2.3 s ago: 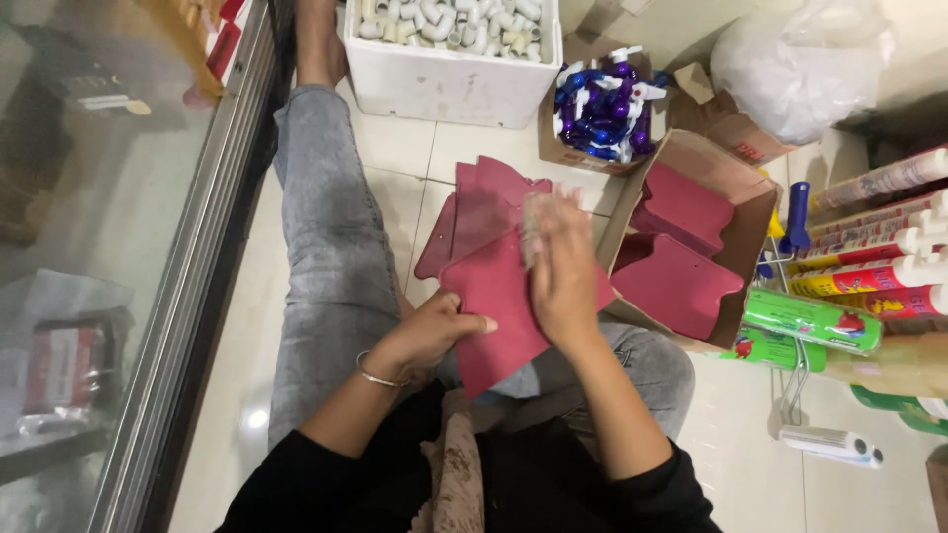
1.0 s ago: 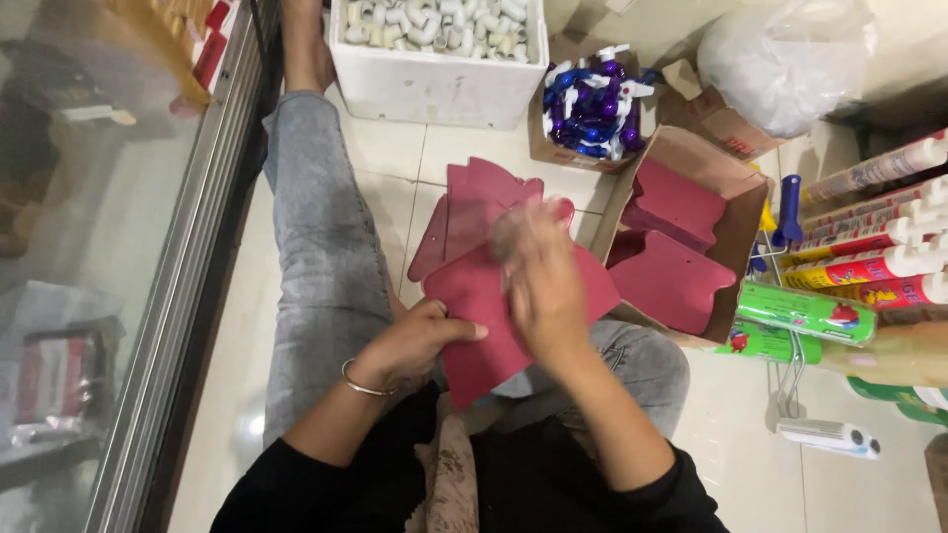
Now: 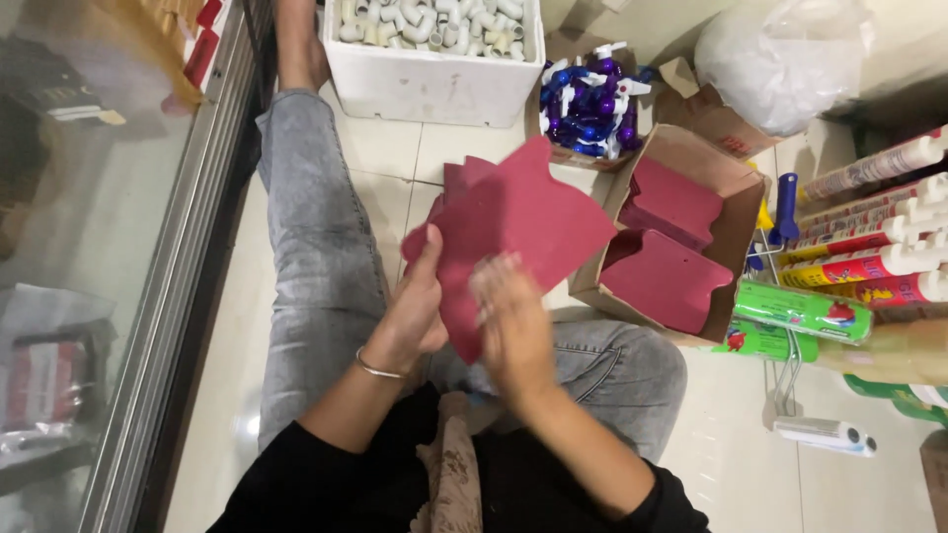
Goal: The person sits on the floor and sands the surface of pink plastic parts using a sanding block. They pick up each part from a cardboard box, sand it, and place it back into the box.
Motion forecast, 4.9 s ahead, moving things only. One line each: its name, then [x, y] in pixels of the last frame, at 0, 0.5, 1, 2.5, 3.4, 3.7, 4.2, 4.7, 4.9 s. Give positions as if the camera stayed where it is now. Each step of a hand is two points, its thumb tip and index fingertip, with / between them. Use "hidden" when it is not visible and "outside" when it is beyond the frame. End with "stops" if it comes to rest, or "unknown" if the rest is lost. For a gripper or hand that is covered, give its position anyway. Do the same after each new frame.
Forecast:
grey-brown sanding pad: [490, 281] [502, 305] [640, 266] [502, 263] [501, 253] [496, 240] [517, 266] [534, 288] [505, 316]
pink plastic scraper: [507, 240] [496, 228] [500, 252] [528, 269] [522, 260] [530, 273] [511, 244] [501, 231] [505, 237]
left hand: [428, 219]/[484, 222] [412, 215]/[468, 214] [420, 229]/[472, 237] [460, 235]/[499, 252] [435, 227]/[508, 228] [425, 223]/[505, 216] [456, 212]/[505, 213] [433, 205]/[481, 201] [429, 217]/[478, 212]
right hand: [494, 305]/[480, 273] [491, 311]/[471, 307] [658, 238]/[638, 221] [477, 297]/[464, 263] [461, 295]/[446, 252] [456, 279]/[450, 228] [485, 291]/[487, 258] [515, 315]/[508, 286] [478, 343]/[460, 317]

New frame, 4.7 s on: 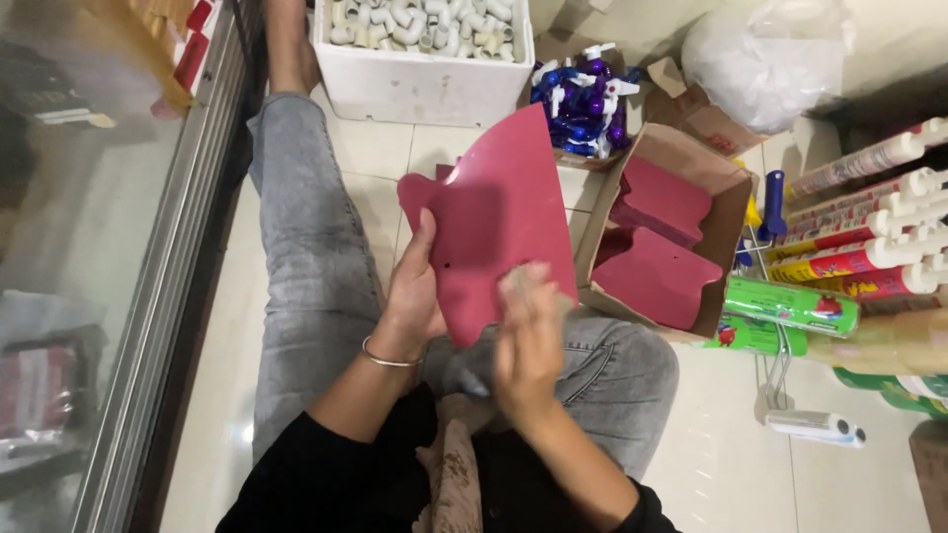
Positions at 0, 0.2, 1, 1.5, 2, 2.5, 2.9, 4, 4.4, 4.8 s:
grey-brown sanding pad: [529, 286] [501, 314] [571, 325] [682, 322] [698, 249] [650, 231] [607, 216] [588, 236] [472, 260] [498, 255]
pink plastic scraper: [496, 230] [499, 235] [524, 261] [662, 241] [666, 198] stops
pink plastic scraper: [468, 213] [468, 213] [468, 213] [468, 213] [468, 213] [468, 213] [468, 213] [469, 286] [495, 301] [500, 299]
left hand: [428, 205]/[476, 200] [424, 216]/[473, 212] [529, 314]/[554, 256] [497, 308]/[489, 245] [450, 282]/[440, 259] [449, 277]/[439, 259] [451, 283]/[431, 272] [468, 304]/[471, 270] [481, 312]/[496, 284] [466, 249]/[511, 270]
right hand: [510, 313]/[504, 284] [474, 341]/[456, 316] [550, 306]/[543, 321] [684, 297]/[679, 290] [700, 220]/[691, 238] [655, 231]/[653, 228] [585, 227]/[582, 225] [561, 249]/[550, 238] [463, 290]/[449, 253] [480, 278]/[487, 239]

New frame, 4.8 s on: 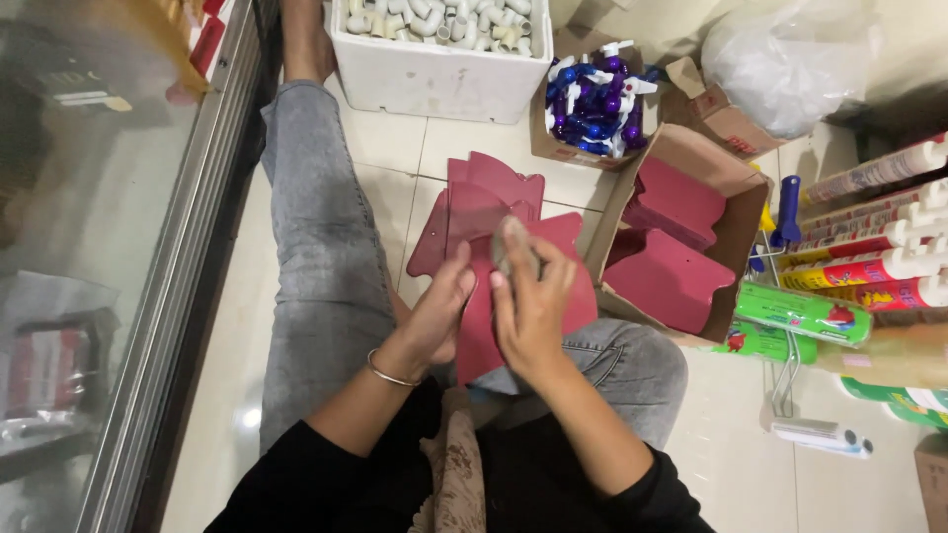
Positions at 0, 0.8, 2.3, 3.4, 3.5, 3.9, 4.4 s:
grey-brown sanding pad: [512, 253] [562, 241] [513, 313] [561, 347] [582, 288] [582, 223] [618, 236]
pink plastic scraper: [518, 299] [521, 297] [511, 236] [494, 284] [513, 286] [534, 286] [526, 296]
left hand: [481, 246]/[525, 269] [474, 251]/[513, 275] [427, 210]/[473, 215] [454, 244]/[476, 255] [480, 245]/[512, 266] [497, 251]/[543, 272] [472, 255]/[522, 275]
right hand: [493, 276]/[503, 237] [554, 250]/[544, 229] [487, 317]/[495, 325] [545, 370]/[533, 330] [556, 302]/[577, 250] [574, 242]/[590, 193] [628, 215]/[623, 194]

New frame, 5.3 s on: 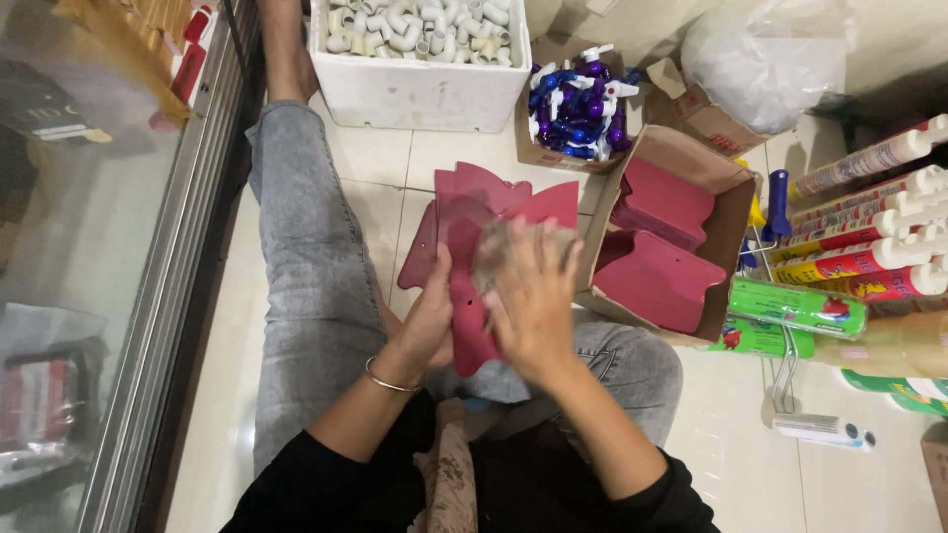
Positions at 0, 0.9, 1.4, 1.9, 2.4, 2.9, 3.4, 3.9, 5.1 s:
grey-brown sanding pad: [518, 252] [536, 245] [535, 288] [507, 338] [677, 273] [687, 230] [604, 250] [519, 270] [518, 297]
pink plastic scraper: [511, 284] [496, 252] [463, 225] [482, 234] [706, 211] [666, 199] stops
pink plastic scraper: [467, 227] [467, 227] [467, 227] [467, 227] [467, 227] [467, 227] [467, 227] [467, 227] [467, 248]
left hand: [452, 232]/[522, 244] [435, 216]/[502, 224] [388, 200]/[448, 202] [471, 262]/[449, 222] [468, 277]/[461, 252] [429, 273]/[421, 266] [451, 296]/[437, 284] [455, 309]/[441, 298] [453, 319]/[451, 302]
right hand: [486, 290]/[488, 246] [526, 270]/[524, 226] [515, 319]/[501, 287] [482, 338]/[500, 316] [690, 239]/[680, 259] [679, 213]/[685, 221] [670, 216]/[685, 219] [508, 269]/[522, 278] [513, 278]/[528, 273]

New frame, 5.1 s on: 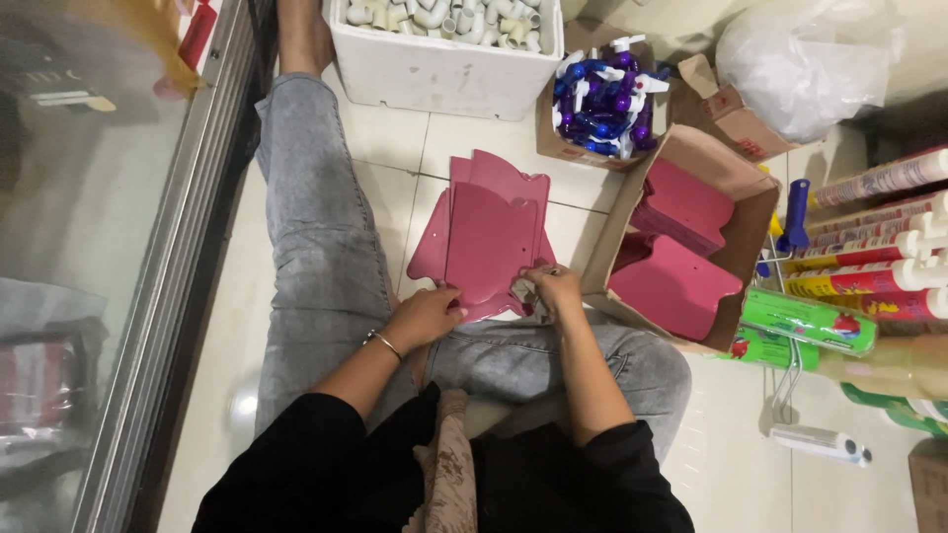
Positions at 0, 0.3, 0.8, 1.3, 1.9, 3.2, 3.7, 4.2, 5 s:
grey-brown sanding pad: [527, 290] [566, 263] [561, 229] [578, 230] [537, 257] [553, 268] [614, 258] [628, 266] [549, 358]
pink plastic scraper: [490, 244] [496, 249] [520, 280] [526, 293] [566, 306] [586, 269] [553, 265] [541, 263] [500, 298]
left hand: [463, 312]/[460, 293] [458, 276]/[421, 219] [490, 293]/[491, 262] [490, 319]/[495, 302] [506, 328]/[512, 308] [494, 219]/[544, 258] [462, 213]/[511, 228] [463, 231]/[496, 241] [454, 245]/[466, 252]
right hand: [524, 271]/[538, 266] [547, 274]/[551, 257] [574, 229]/[572, 206] [560, 253]/[576, 210] [506, 296]/[502, 276] [504, 306]/[498, 271] [600, 284]/[598, 252] [620, 285]/[635, 263] [543, 386]/[522, 386]

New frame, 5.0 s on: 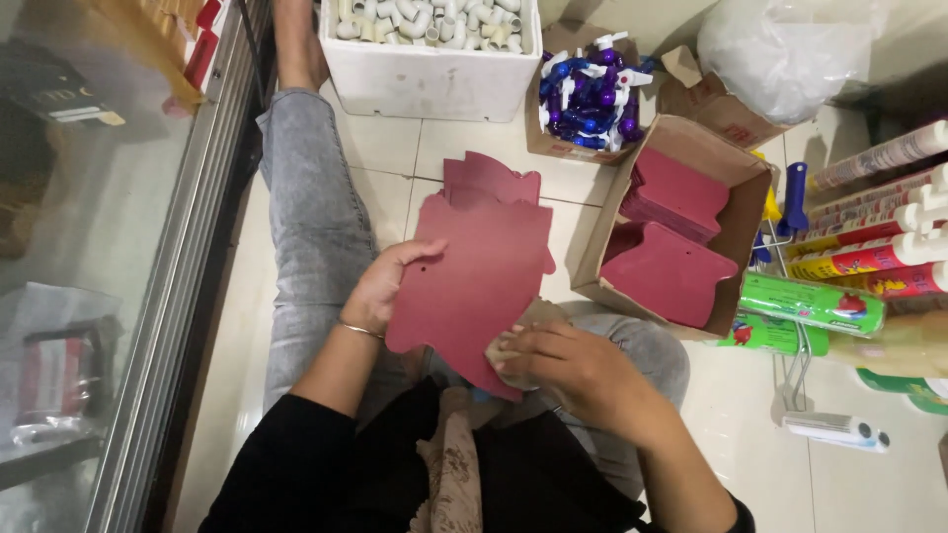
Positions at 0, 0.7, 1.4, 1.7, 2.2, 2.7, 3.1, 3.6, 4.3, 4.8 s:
grey-brown sanding pad: [521, 343] [529, 233] [554, 216] [504, 273] [522, 234] [476, 271] [542, 237] [515, 285] [594, 294] [596, 274]
pink plastic scraper: [474, 289] [502, 266] [503, 297] [519, 276] [517, 283] [520, 265] [502, 252] [469, 216] [452, 221] [586, 199]
left hand: [439, 245]/[453, 252] [441, 208]/[526, 235] [444, 234]/[523, 262] [437, 226]/[511, 256] [454, 217]/[534, 238] [423, 210]/[508, 250] [438, 191]/[513, 217] [379, 178]/[459, 189] [414, 185]/[420, 206] [526, 239]/[484, 196]
right hand: [517, 371]/[496, 371] [513, 255]/[523, 206] [543, 229]/[557, 186] [451, 306]/[445, 266] [503, 259]/[518, 211] [452, 299]/[443, 262] [535, 262]/[537, 222] [507, 314]/[497, 282] [579, 275]/[572, 271] [571, 250]/[574, 278]

